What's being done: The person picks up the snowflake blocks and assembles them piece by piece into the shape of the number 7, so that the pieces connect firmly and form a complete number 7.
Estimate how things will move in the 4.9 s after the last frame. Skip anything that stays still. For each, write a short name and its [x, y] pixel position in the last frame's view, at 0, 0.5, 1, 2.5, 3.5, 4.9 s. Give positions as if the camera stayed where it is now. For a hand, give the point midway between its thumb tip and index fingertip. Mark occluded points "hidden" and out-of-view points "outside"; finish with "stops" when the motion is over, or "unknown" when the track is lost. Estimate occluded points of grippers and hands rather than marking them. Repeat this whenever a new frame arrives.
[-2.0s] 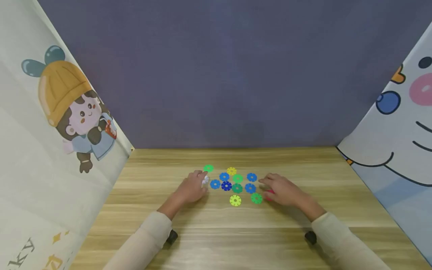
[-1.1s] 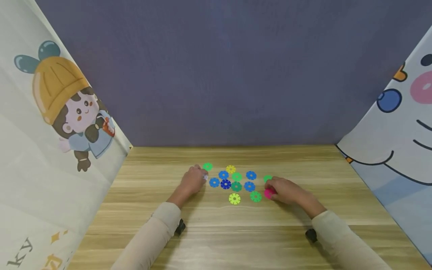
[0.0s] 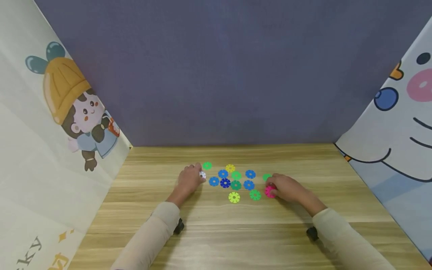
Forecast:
white snowflake block: [203, 175] [202, 178] [206, 177] [229, 184] [230, 185] hidden
pink snowflake block: [269, 192] [267, 189] [259, 186] [239, 185] stops
left hand: [204, 177] [203, 178] [208, 178] [232, 186] [235, 188] [238, 189]
right hand: [270, 192] [268, 190] [260, 187] [242, 185] [239, 187] [240, 190]

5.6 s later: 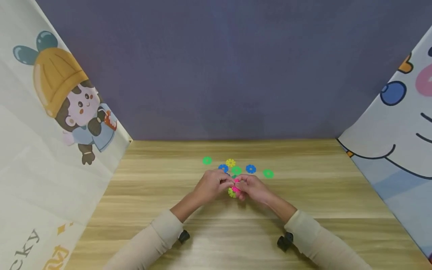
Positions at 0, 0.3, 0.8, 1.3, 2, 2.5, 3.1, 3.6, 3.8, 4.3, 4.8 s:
white snowflake block: hidden hidden [230, 182] [229, 181] [225, 181] stops
pink snowflake block: [237, 187] [238, 186] [238, 184] [237, 184] [231, 182] stops
green snowflake block: [255, 191] [255, 191] [255, 191] [255, 191] [255, 191] [255, 191] [255, 189] [256, 185] [256, 185] [253, 181] [250, 176]
right hand: [237, 188] [238, 186] [239, 185] [238, 186] [245, 182] [256, 187] [257, 190] [259, 187] [259, 187] [256, 181] [253, 177]

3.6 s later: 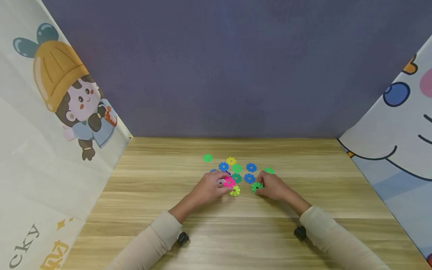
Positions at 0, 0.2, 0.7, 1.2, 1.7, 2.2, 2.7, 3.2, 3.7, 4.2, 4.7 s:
green snowflake block: [257, 187] [257, 187] [254, 183] [250, 178] [248, 179] [244, 181] [243, 180] [243, 180] [243, 178] [244, 178] [238, 179]
right hand: [260, 190] [259, 190] [257, 183] [254, 179] [251, 182] [248, 184] stops

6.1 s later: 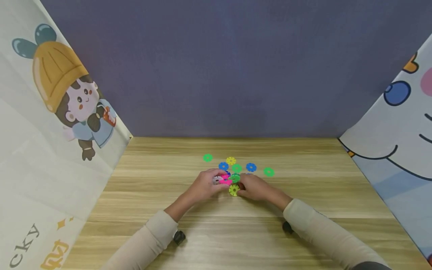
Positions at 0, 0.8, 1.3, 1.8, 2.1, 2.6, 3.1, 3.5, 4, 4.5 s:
lime yellow snowflake block: [234, 191] [241, 185] [245, 179] [245, 176] [246, 176] [243, 178] stops
right hand: [242, 193] [245, 187] [246, 178] [248, 177] [248, 177] [244, 177] [244, 176] [245, 177] [243, 178] [242, 179]

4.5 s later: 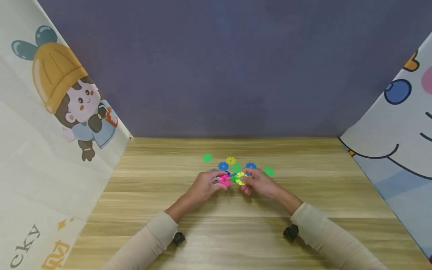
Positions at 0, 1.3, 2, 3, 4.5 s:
pink snowflake block: [225, 180] [224, 179] [222, 179] [217, 180] [216, 180]
green snowflake block: [233, 177] [232, 178] [229, 179] [224, 179] [223, 180]
lime yellow snowflake block: [241, 178] [240, 178] [237, 181] [231, 181] [230, 182]
right hand: [241, 179] [243, 180] [240, 182] [246, 179] [253, 178]

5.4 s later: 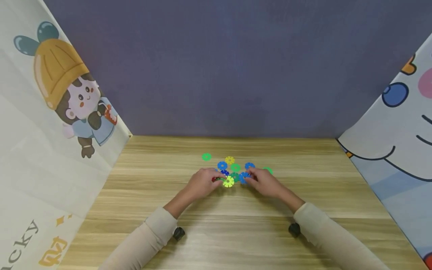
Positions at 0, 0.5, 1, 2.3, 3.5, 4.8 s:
blue snowflake block: [244, 178] [240, 179] [239, 179] [235, 176] stops
right hand: [248, 181] [243, 183] [241, 183] [246, 178] [269, 170] [267, 173]

